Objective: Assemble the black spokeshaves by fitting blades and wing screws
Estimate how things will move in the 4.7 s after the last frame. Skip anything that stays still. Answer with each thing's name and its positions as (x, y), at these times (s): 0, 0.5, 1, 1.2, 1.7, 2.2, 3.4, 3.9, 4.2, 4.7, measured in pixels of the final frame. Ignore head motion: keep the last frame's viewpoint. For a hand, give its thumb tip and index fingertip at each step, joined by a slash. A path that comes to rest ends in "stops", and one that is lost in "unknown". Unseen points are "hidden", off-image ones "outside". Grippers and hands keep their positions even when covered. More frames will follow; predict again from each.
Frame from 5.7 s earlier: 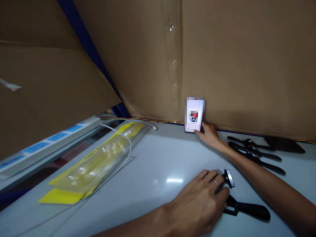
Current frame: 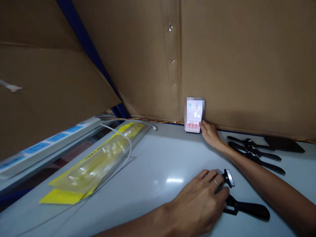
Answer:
black spokeshave body: (232, 206) (232, 206) (231, 206) (229, 206) (232, 204) (232, 205) (235, 208) (233, 207) (236, 205) (238, 203)
gray slotted steel blade: hidden hidden (222, 171) (222, 171) (222, 171) (243, 183) (237, 199) (237, 197) (238, 195) (235, 196)
small black blade cap: (228, 178) (228, 178) (231, 178) (238, 184) (240, 176) (262, 181) stops
left hand: (225, 204)/(225, 199) (224, 203)/(227, 197) (221, 201)/(229, 193) (220, 207)/(228, 200) (222, 206)/(236, 195) (221, 205)/(235, 198) (220, 202)/(222, 198) (213, 199)/(222, 197) (205, 197)/(231, 197) (218, 195)/(222, 194)
right hand: (195, 127)/(197, 123) (202, 119)/(202, 119) (236, 181)/(224, 174) (238, 189)/(228, 178) (239, 173)/(232, 168) (242, 182)/(233, 173) (239, 195)/(241, 197) (239, 192)/(244, 198) (239, 189)/(244, 196) (235, 189)/(235, 195)

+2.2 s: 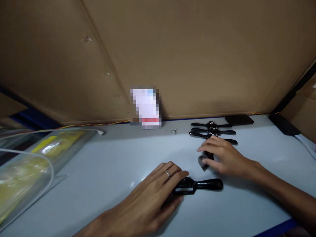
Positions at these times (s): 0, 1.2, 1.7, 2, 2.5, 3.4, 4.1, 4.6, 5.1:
black spokeshave body: (186, 186) (193, 187) (192, 187) (193, 184) stops
gray slotted steel blade: (203, 163) (192, 180) stops
small black blade cap: (208, 155) (208, 155) (208, 155) (208, 155) (208, 155) (208, 155) (208, 155) (203, 159) (194, 180)
left hand: (178, 190)/(191, 179) (178, 187)/(183, 183) (173, 187)/(183, 181) (165, 188)/(188, 179) (174, 182)/(182, 179) (175, 183)/(183, 182) (173, 184)/(184, 182) (175, 183)/(182, 185) (175, 184)/(181, 188)
right hand: (202, 162)/(194, 157) (194, 176)/(195, 177) (197, 172)/(198, 176) (196, 170)/(199, 174) (195, 171)/(194, 176) (196, 171)/(195, 177) (220, 134)/(225, 140) (203, 158)/(205, 162) (196, 165)/(196, 171)

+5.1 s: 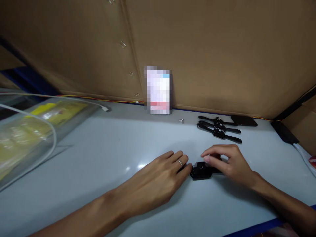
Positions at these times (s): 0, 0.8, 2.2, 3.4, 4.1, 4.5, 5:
silver wing screw: (182, 120) (182, 120) (203, 167) (205, 169) (204, 172) (202, 174) (202, 172)
left hand: (182, 170)/(185, 175) (186, 172)/(186, 171) (181, 172)/(192, 172) (180, 177)/(190, 180) (178, 178)/(191, 180) (177, 182)/(193, 179) (178, 182)/(193, 179)
right hand: (205, 156)/(203, 161) (189, 126)/(191, 122) (201, 164)/(201, 168) (206, 163)/(202, 164) (201, 168)/(205, 171) (205, 170)/(212, 181) (202, 165)/(210, 179)

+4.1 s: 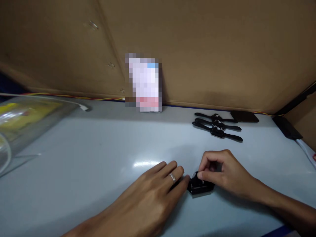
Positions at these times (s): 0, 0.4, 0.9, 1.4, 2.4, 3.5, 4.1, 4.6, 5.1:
black spokeshave body: (200, 187) (198, 188) (198, 187) (200, 186) (198, 183) (195, 180) stops
silver wing screw: (202, 179) (199, 183) (199, 179) (199, 176) (197, 172) stops
left hand: (171, 188)/(186, 189) (171, 192)/(189, 187) (172, 191)/(189, 187) (172, 190)/(189, 186) (170, 187)/(187, 183) (168, 184)/(184, 182) (169, 184)/(187, 178) (169, 185)/(185, 181) (168, 185)/(182, 186)
right hand: (198, 174)/(203, 178) (203, 178)/(211, 189) (199, 171)/(208, 188) (202, 171)/(209, 182) (207, 179)/(204, 172) (201, 187)/(201, 174) (203, 180)/(200, 174) (201, 180)/(201, 172) (204, 178)/(204, 178)

